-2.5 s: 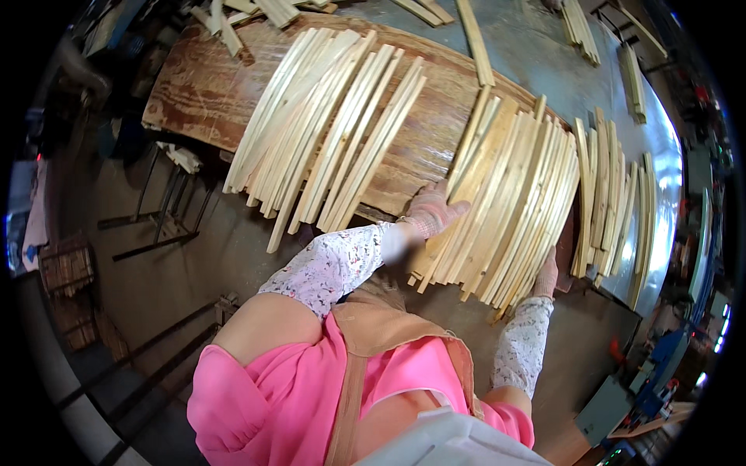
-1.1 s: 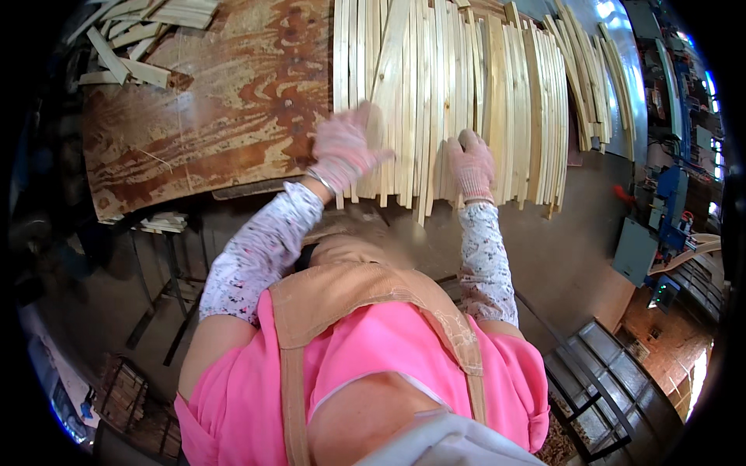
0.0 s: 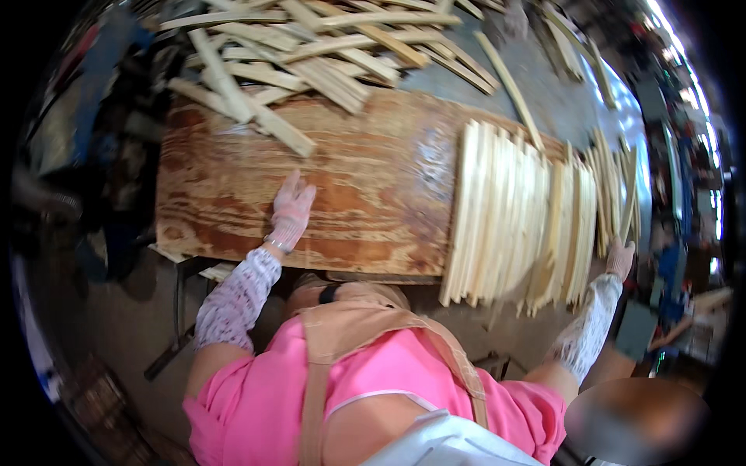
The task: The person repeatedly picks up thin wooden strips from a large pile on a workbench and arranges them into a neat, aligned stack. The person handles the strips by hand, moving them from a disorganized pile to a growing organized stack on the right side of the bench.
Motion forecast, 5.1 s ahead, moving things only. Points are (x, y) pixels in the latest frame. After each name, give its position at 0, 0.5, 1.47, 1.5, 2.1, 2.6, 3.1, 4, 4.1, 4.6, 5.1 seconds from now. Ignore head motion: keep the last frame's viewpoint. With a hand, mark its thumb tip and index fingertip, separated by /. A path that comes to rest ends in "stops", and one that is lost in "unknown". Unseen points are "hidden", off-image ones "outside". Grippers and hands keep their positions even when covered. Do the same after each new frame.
pale wooden strip: (272, 121) (284, 131) (457, 159) (457, 160) (460, 172) hidden hidden hidden hidden hidden hidden
pale wooden strip: (219, 73) (219, 73) (230, 108) (232, 112) (333, 123) (444, 164) (443, 182) (443, 182) (443, 182) hidden hidden
pale wooden strip: (210, 101) (210, 101) (210, 101) (210, 101) (210, 101) (203, 106) (267, 148) (557, 201) (555, 184) hidden hidden
wood-grained strip: (324, 82) (324, 82) (324, 82) (324, 82) (324, 82) (324, 82) (324, 82) (324, 87) (317, 86) (371, 131) (448, 197)
pale wooden strip: hidden (255, 76) (255, 76) (255, 76) (255, 76) (255, 76) (255, 76) (255, 76) (255, 76) (255, 76) (259, 96)
left hand: (311, 188)/(299, 172) (328, 150)/(320, 151) (259, 149)/(262, 145) (261, 156)/(265, 151) (340, 216)/(345, 205) (280, 115)/(262, 108) (307, 204)/(299, 182) (319, 91)/(326, 102) (325, 93)/(329, 102) (315, 126)/(309, 134) (270, 101)/(270, 106)
right hand: (610, 231)/(617, 231) (371, 180)/(382, 161) (456, 211)/(470, 193) (456, 210)/(469, 194) (451, 207)/(475, 194) (447, 214)/(466, 203) (322, 184)/(336, 161) (543, 234)/(560, 234) (527, 202)/(545, 196) (387, 188)/(394, 165) (449, 209)/(447, 209)

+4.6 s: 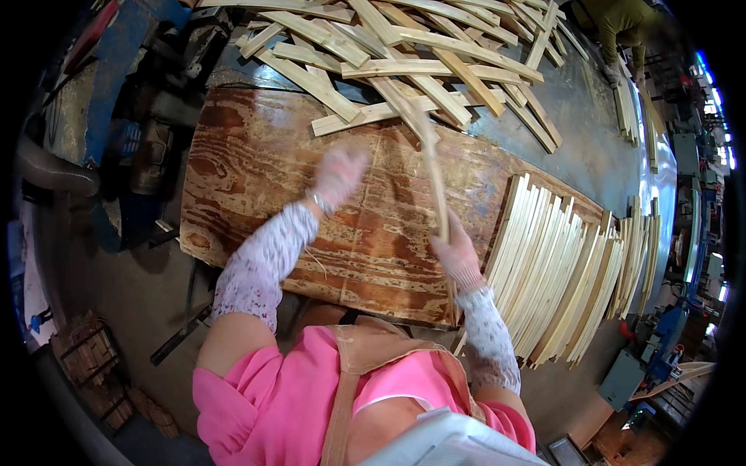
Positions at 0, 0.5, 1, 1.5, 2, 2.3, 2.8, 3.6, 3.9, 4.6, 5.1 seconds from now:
wood-grained strip: (436, 186) (492, 262) (508, 264) (634, 255) hidden hidden hidden hidden hidden hidden hidden
pale wooden strip: (308, 84) (310, 110) (462, 239) (484, 261) (485, 263) hidden hidden hidden hidden hidden hidden
wood-grained strip: (395, 99) (395, 99) (395, 99) (395, 99) (402, 102) (402, 101) (399, 155) (487, 254) (486, 264) hidden hidden
long pale wooden strip: (385, 111) (385, 111) (385, 111) (385, 111) (385, 111) (385, 111) (402, 121) (382, 188) (442, 224) (637, 276) (635, 281)
whitish wooden strip: hidden hidden hidden hidden (416, 85) (416, 85) (416, 85) (416, 85) (416, 85) (400, 47) (458, 108)
left hand: (370, 156)/(360, 161) (321, 114)/(318, 117) (430, 291)/(426, 259) (464, 325)/(466, 285) (419, 123)/(423, 130) (408, 169)/(399, 158) (350, 160)/(347, 136) (325, 242)/(346, 249) (359, 301)/(364, 290) (407, 99)/(405, 103) (420, 187)/(414, 189)
right hand: (436, 240)/(446, 213) (489, 268)/(486, 263) (521, 261)/(503, 251) (634, 292)/(643, 292) (515, 227)/(524, 210) (454, 177)/(466, 152) (426, 222)/(434, 198) (470, 301)/(493, 290) (421, 272)/(448, 249) (622, 268)/(638, 271) (474, 123)/(485, 99)

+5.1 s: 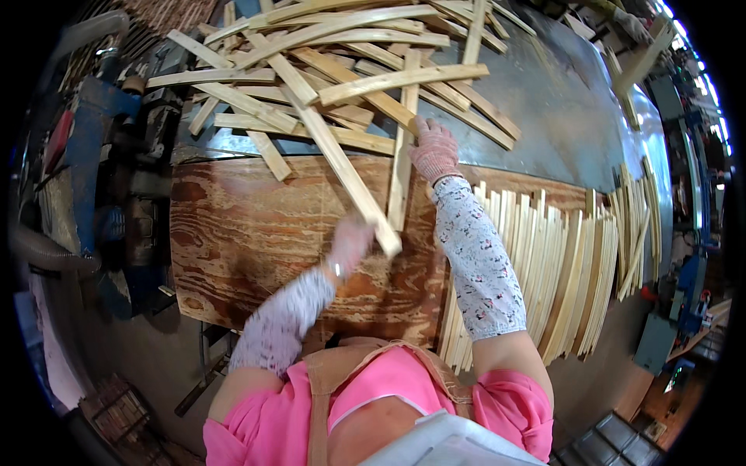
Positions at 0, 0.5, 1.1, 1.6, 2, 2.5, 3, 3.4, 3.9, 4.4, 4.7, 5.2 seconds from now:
whitish wooden strip: (340, 163) (306, 218) (460, 295) hidden hidden hidden hidden hidden hidden hidden hidden hidden
yellow-brown wooden strip: (361, 90) (382, 227) (503, 290) (447, 276) (439, 274) (439, 274) (439, 274) hidden hidden hidden hidden hidden
tan wooden strip: (403, 146) (403, 146) (403, 146) (403, 146) (396, 174) (422, 249) (476, 282) (571, 283) (563, 275) (574, 278) (561, 269) (557, 264)
curved pale wooden strip: (402, 79) (402, 79) (402, 79) (402, 79) (418, 119) (354, 212) (418, 253) (431, 273) (418, 279) (415, 275) (411, 273) (430, 275)
left hand: (374, 222)/(371, 225) (339, 287)/(337, 280) (421, 338)/(411, 318) (413, 228)/(407, 208) (396, 205)/(393, 190) (367, 294)/(366, 285) (391, 337)/(389, 300) (426, 333)/(418, 320) (414, 324)/(409, 311) (408, 318)/(405, 313) (406, 320)/(404, 311) (372, 242)/(360, 225)
right hand: (414, 145)/(422, 117) (435, 288)/(412, 287) (474, 348)/(468, 335) (422, 343)/(437, 328) (426, 310)/(441, 294) (417, 286)/(430, 274) (470, 309)/(475, 295) (569, 307)/(570, 301) (552, 297)/(564, 291) (568, 293)/(574, 288) (548, 295)/(559, 288) (542, 295)/(564, 290)

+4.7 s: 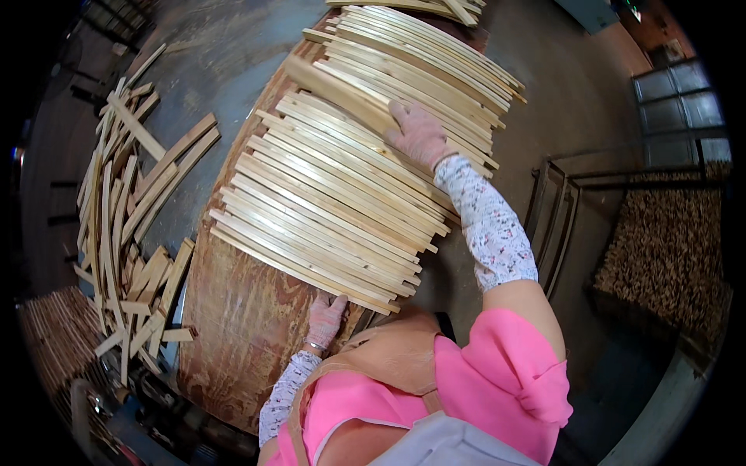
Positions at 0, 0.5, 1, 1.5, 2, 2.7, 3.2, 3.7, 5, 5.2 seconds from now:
tan wooden strip: (361, 107) (352, 111) (371, 131) (371, 131) (371, 131) (371, 131) (371, 131) (371, 131) hidden hidden
pale wooden strip: hidden (123, 310) (118, 322) (174, 327) (173, 310) (232, 308) (234, 316) (221, 310) hidden hidden
long pale wooden strip: hidden hidden (97, 336) (97, 336) (123, 323) (174, 285) (180, 312) (186, 317) (321, 124) (320, 119)
pinkish pale wooden strip: hidden hidden hidden (109, 255) (109, 255) (131, 269) (217, 294) (217, 299) (266, 269) (266, 269)
left hand: (343, 297)/(339, 290) (251, 298)/(241, 296) (144, 281)/(134, 306) (201, 329)/(201, 325) (193, 318)/(179, 305) (151, 305)/(154, 292) (297, 338)/(283, 326) (313, 342)/(287, 331) (285, 321)/(277, 310) (249, 316)/(242, 307)
right hand: (391, 132)/(397, 111) (386, 141)/(397, 108) (232, 311)/(217, 298) (205, 312)/(210, 302) (187, 289)/(196, 288) (239, 303)/(241, 272) (246, 315)/(241, 269) (251, 317)/(236, 280) (399, 150)/(399, 116) (400, 140)/(395, 108)

